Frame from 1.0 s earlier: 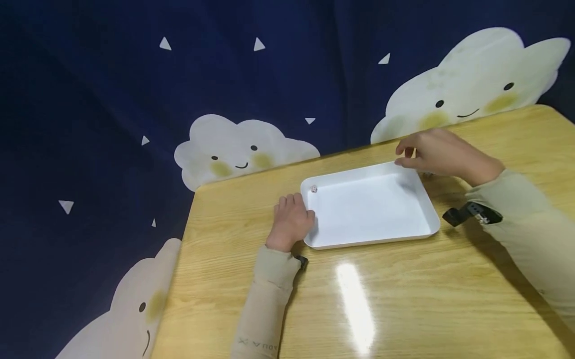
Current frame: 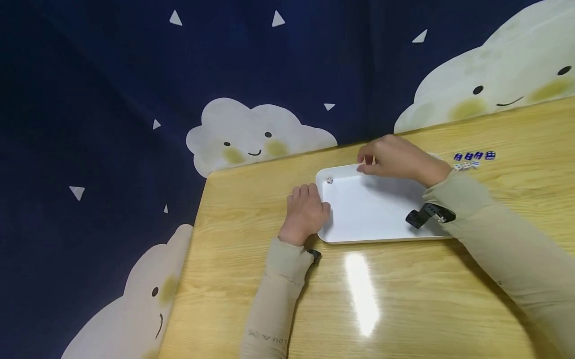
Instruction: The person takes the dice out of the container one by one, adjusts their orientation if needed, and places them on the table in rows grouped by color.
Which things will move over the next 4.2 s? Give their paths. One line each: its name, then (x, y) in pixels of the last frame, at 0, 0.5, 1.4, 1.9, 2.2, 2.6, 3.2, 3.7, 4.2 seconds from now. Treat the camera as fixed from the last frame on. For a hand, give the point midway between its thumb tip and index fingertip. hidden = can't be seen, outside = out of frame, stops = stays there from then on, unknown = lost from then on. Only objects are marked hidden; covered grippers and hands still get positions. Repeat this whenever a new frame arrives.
right hand: (363, 168) (348, 176) (337, 181) (334, 182) (335, 183) (338, 185) (341, 191) stops

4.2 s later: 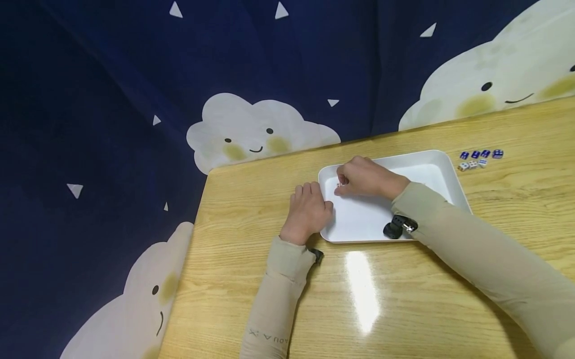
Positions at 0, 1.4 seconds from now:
white die: (341, 184) (348, 175)
right hand: (343, 189) (351, 178)

